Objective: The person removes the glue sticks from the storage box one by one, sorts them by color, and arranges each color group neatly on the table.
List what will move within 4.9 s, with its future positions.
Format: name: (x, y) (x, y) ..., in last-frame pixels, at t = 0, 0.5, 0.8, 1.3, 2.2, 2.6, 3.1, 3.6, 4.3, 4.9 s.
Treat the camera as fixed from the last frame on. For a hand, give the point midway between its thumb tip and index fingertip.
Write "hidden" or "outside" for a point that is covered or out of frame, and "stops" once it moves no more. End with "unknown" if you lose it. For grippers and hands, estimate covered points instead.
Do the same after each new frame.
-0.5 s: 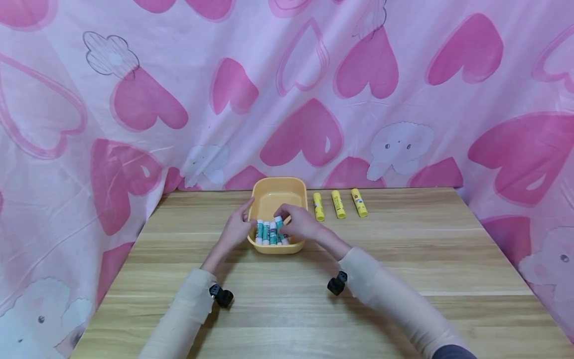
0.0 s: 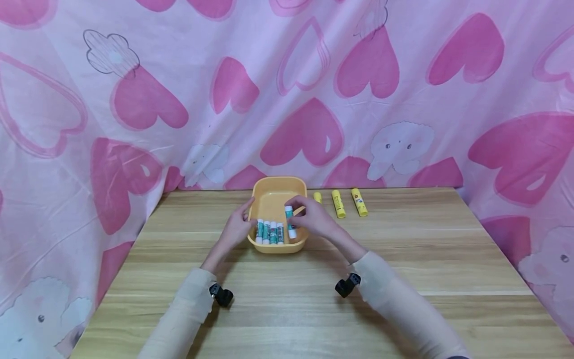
green and white glue stick: (291, 222) (303, 217) (312, 218) (321, 225) (326, 235) stops
right hand: (287, 215) (300, 209) (309, 209) (318, 218) (323, 228) (322, 228) (324, 223) (321, 217) (306, 210) (285, 210)

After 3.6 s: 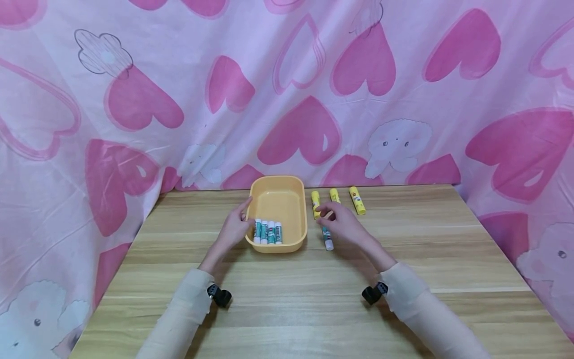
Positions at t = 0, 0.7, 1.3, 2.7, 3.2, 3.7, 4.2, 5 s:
green and white glue stick: (271, 232) (271, 232) (271, 232) (268, 233) (275, 225) (283, 219) (296, 213) (318, 214)
right hand: (318, 216) (303, 210) (282, 210) (270, 230) (270, 222) (279, 214) (292, 208) (315, 208)

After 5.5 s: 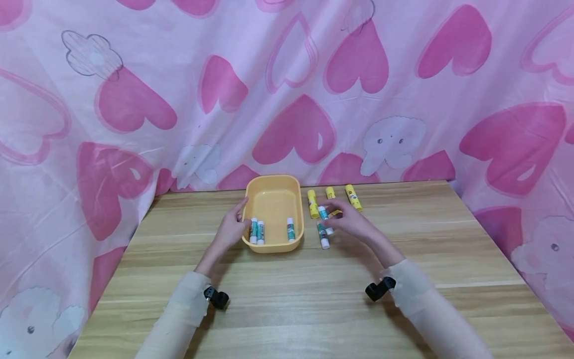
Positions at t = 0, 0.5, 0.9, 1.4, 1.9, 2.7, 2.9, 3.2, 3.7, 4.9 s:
green and white glue stick: (326, 220) (335, 227) (340, 234) stops
right hand: (322, 214) (333, 221) (337, 228) (340, 227) (339, 227) (322, 211) (307, 207) (295, 207) (282, 208) (268, 220)

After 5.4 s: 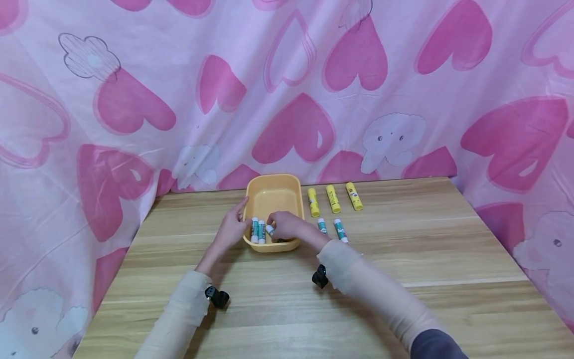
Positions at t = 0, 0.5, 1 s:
green and white glue stick: (274, 232) (276, 225) (287, 213)
right hand: (269, 234) (269, 221) (284, 207)

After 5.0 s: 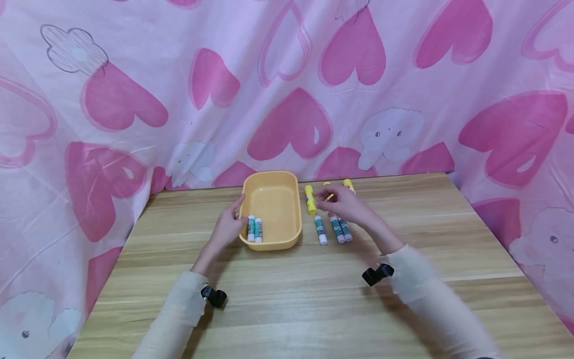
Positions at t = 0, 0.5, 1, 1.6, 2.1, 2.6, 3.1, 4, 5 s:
green and white glue stick: (258, 230) (258, 230) (258, 230) (258, 230) (258, 230) (257, 228) (256, 228) (269, 218) (296, 207)
right hand: (315, 201) (292, 203) (275, 206) (260, 215) (257, 224) (253, 230) (254, 226) (266, 212) (293, 199)

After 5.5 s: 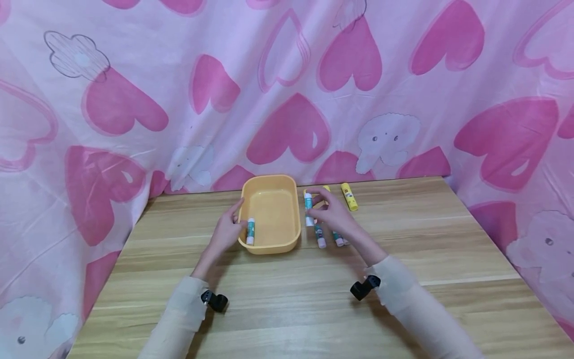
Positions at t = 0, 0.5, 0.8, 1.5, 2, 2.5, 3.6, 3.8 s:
green and white glue stick: (309, 209) (327, 212) (338, 216) (355, 223) (358, 228) (357, 228) (350, 229) (350, 229)
right hand: (308, 201) (326, 203) (337, 207) (354, 216) (356, 219) (355, 220) (345, 202) (335, 201)

